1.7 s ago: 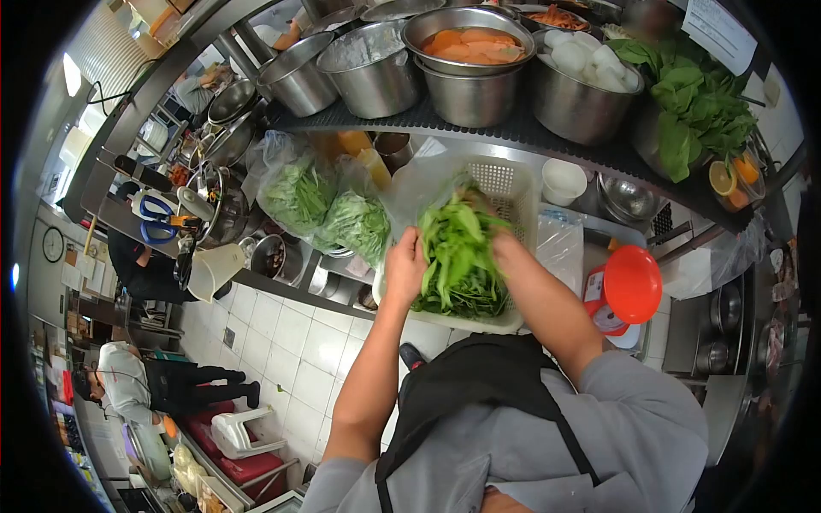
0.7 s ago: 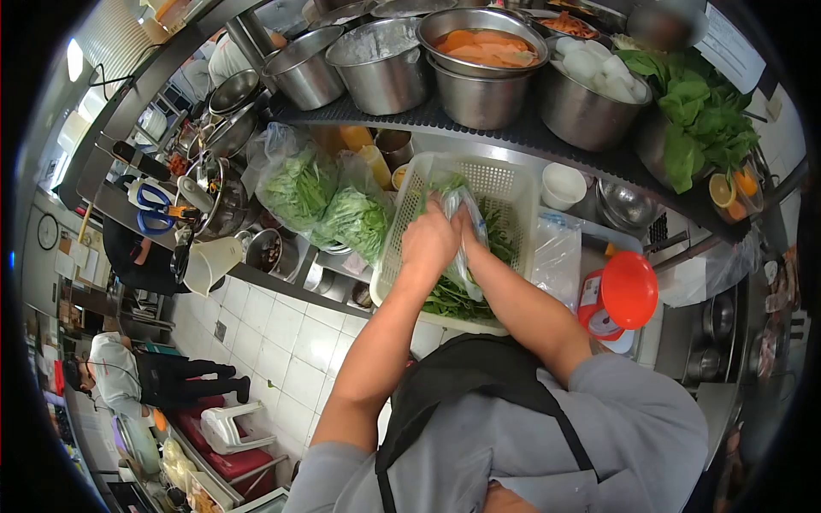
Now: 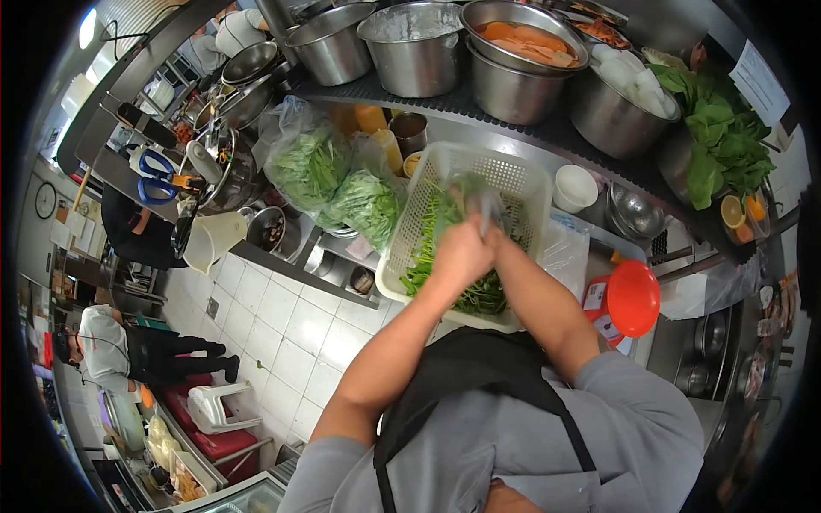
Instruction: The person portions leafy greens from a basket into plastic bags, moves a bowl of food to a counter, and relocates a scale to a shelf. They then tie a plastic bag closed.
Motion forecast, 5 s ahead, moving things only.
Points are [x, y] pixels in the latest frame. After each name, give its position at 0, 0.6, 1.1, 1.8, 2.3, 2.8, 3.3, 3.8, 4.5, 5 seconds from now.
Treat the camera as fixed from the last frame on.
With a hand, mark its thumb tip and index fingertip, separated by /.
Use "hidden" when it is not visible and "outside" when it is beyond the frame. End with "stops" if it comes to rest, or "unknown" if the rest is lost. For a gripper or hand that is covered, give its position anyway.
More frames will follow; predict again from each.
clear plastic bag: [464, 212] [405, 206] [312, 368] [313, 380] [326, 360] [359, 319] [372, 318] [394, 254] [467, 231] [480, 212]
bunch of leafy greens: [452, 215] [409, 204] [313, 361] [315, 379] [331, 361] [362, 321] [374, 317] [394, 250] hidden hidden
small handful of leafy greens: hidden hidden [441, 208] [445, 201] [452, 195] [470, 176] [463, 228] [503, 197] [483, 261] [466, 236]
left hand: [489, 225]/[478, 227] [339, 176]/[352, 199] [253, 358]/[272, 375] [260, 386]/[277, 399] [268, 366]/[285, 380] [285, 313]/[302, 336] [305, 293]/[322, 316] [328, 175]/[342, 205] [500, 217]/[500, 221] [477, 224]/[477, 230]
right hand: [447, 199]/[446, 193] [442, 194]/[424, 182] [441, 191]/[443, 180] [444, 201]/[446, 186] [449, 205]/[450, 192] [461, 169]/[463, 156] [449, 238]/[458, 217] [499, 173]/[494, 169] [470, 217]/[458, 224] [468, 197]/[459, 199]

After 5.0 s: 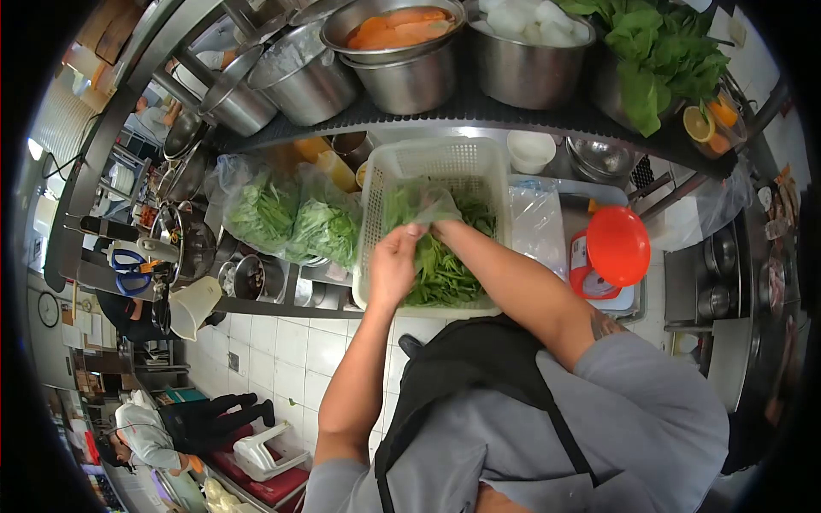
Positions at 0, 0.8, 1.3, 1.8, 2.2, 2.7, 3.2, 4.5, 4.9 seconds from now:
clear plastic bag: [418, 209] [403, 239] [377, 258] [406, 291] [563, 351] [639, 260] [622, 247] [462, 346] [377, 371]
small handful of leafy greens: [430, 231] [392, 231] hidden hidden hidden hidden hidden hidden hidden
left hand: [416, 223]/[423, 228] [428, 272]/[424, 272] [360, 216]/[360, 215] [374, 212]/[369, 208] [598, 305]/[584, 278] [621, 241]/[626, 234] [605, 242]/[596, 235] [446, 342]/[458, 331] [368, 370]/[368, 358]
right hand: [418, 193]/[409, 197] [393, 235]/[390, 236] [403, 208]/[401, 210] [431, 337]/[427, 297] [574, 306]/[572, 292] [716, 298]/[712, 305] [600, 418]/[599, 425] [599, 360]/[600, 352] [395, 368]/[384, 352]

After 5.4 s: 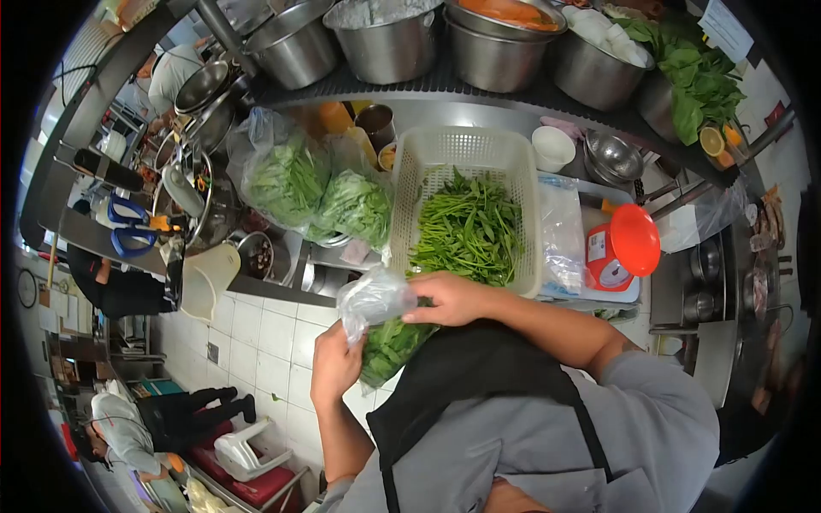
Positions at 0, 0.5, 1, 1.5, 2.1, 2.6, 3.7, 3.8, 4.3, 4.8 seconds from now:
clear plastic bag: [385, 323] [356, 283] [349, 291] [359, 227] [437, 159] stops
clear plastic bag: hidden hidden hidden hidden hidden hidden [637, 352] [629, 351] [606, 360] [605, 374]
left hand: [363, 330]/[361, 324] [329, 293]/[330, 290] [319, 304]/[322, 302] [325, 218]/[337, 233] [407, 135]/[392, 129] [558, 324]/[561, 307] [648, 310]/[645, 309] [626, 298]/[625, 302] [600, 349]/[583, 333] [568, 365]/[565, 367]
right hand: [409, 318]/[405, 304] [438, 189]/[440, 180] [425, 211]/[438, 212] [436, 219]/[442, 214] [579, 279]/[576, 274] [566, 283]/[571, 282] [648, 375]/[642, 369] [660, 352]/[653, 349] [631, 344]/[627, 354] [586, 354]/[587, 360]

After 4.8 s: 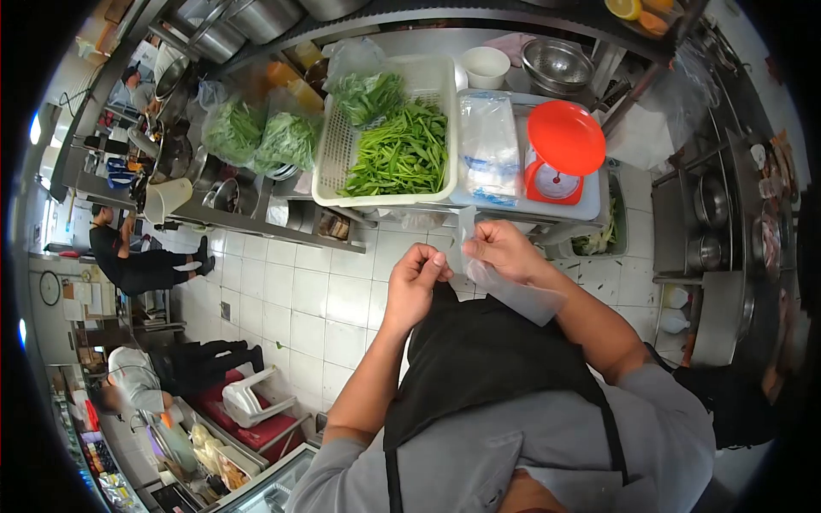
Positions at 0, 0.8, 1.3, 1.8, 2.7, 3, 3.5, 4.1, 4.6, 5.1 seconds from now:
clear plastic bag: [500, 276] [375, 172] [328, 156] [328, 162] [272, 202] [271, 225] [274, 246] [276, 239] stops
left hand: [446, 258]/[446, 261] [341, 201]/[342, 185] [304, 155]/[311, 146] [279, 162]/[281, 165] [241, 229]/[242, 216] [242, 254]/[242, 242] [247, 276]/[247, 264] [246, 268]/[246, 256] stops
right hand: [464, 244]/[475, 256] [378, 139]/[379, 122] [349, 138]/[349, 138] [380, 134]/[373, 136] [418, 130]/[421, 126] [418, 135]/[419, 129] [405, 108]/[412, 103] [375, 121]/[374, 115] [389, 152]/[382, 125] [382, 154]/[384, 135]

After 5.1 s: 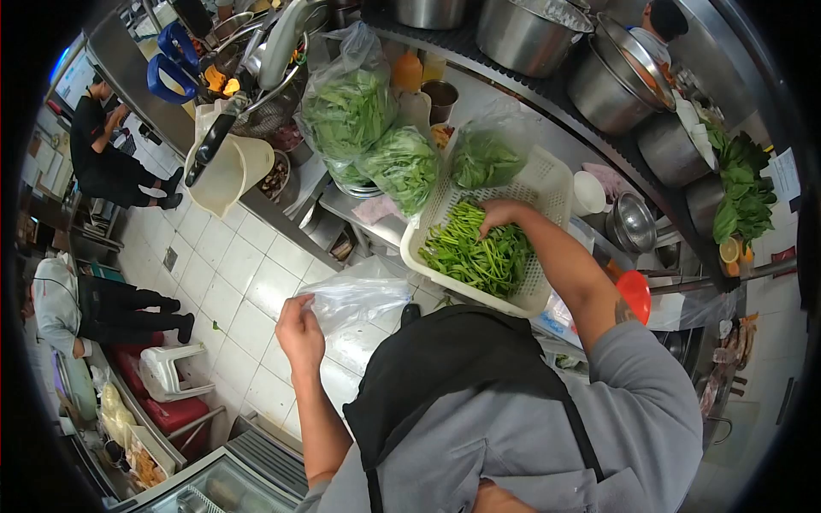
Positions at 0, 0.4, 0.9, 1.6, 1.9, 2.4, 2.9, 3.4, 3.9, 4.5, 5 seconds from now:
clear plastic bag: [358, 292] [361, 284] [440, 281] [466, 281] [462, 277] [462, 275] [461, 287] [453, 275] [464, 269] [483, 267] [466, 208]
large bunch of leafy greens: [485, 244] [492, 244] [514, 230] [520, 243] [530, 246] [539, 246] [537, 253] [538, 254] [570, 251] [563, 244] [576, 259]
left hand: [303, 313]/[309, 297] [307, 302]/[311, 288] [459, 258]/[443, 240] [501, 244]/[496, 228] [515, 237]/[502, 225] [504, 229]/[498, 232] [520, 259]/[516, 239] [491, 224]/[504, 211] [503, 214]/[488, 201] [503, 248]/[511, 198] [486, 192]/[470, 175]
right hand: [482, 237]/[481, 212] [493, 236]/[488, 205] [533, 231]/[539, 200] [511, 246]/[521, 203] [534, 238]/[534, 215] [549, 240]/[551, 215] [536, 237]/[534, 212] [557, 236]/[554, 208] [598, 240]/[598, 215] [609, 224]/[600, 212] [611, 245]/[597, 233]

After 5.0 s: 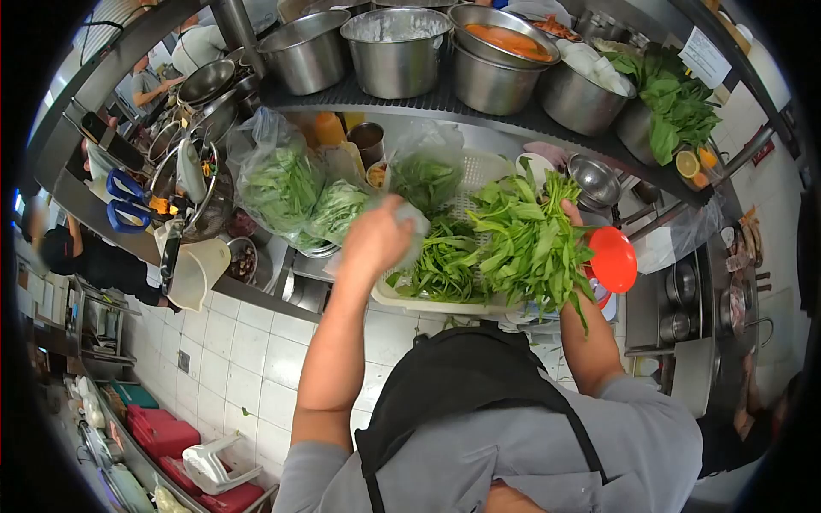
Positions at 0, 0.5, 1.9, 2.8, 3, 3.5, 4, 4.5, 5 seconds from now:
clear plastic bag: [400, 237] [426, 269] [465, 186] [460, 176] [455, 183] [478, 193] [478, 229] [497, 221] [581, 262]
large bunch of leafy greens: [532, 241] [498, 255] [482, 255] [473, 232] [466, 214] [463, 198] [456, 232] [492, 225] [581, 271]
left hand: [410, 217]/[395, 206] [471, 232]/[456, 237] [468, 201]/[467, 194] [446, 226]/[434, 240] [452, 226]/[446, 233] [507, 235]/[489, 247] [463, 200]/[449, 219] [495, 165]/[486, 170] [573, 218]/[573, 232]
right hand: [557, 215]/[539, 210] [490, 233]/[496, 208] [469, 218]/[457, 198] [466, 189]/[452, 185] [451, 187]/[441, 187] [456, 175]/[446, 179] [459, 226]/[465, 224] [527, 216]/[530, 207] [651, 206]/[646, 200]

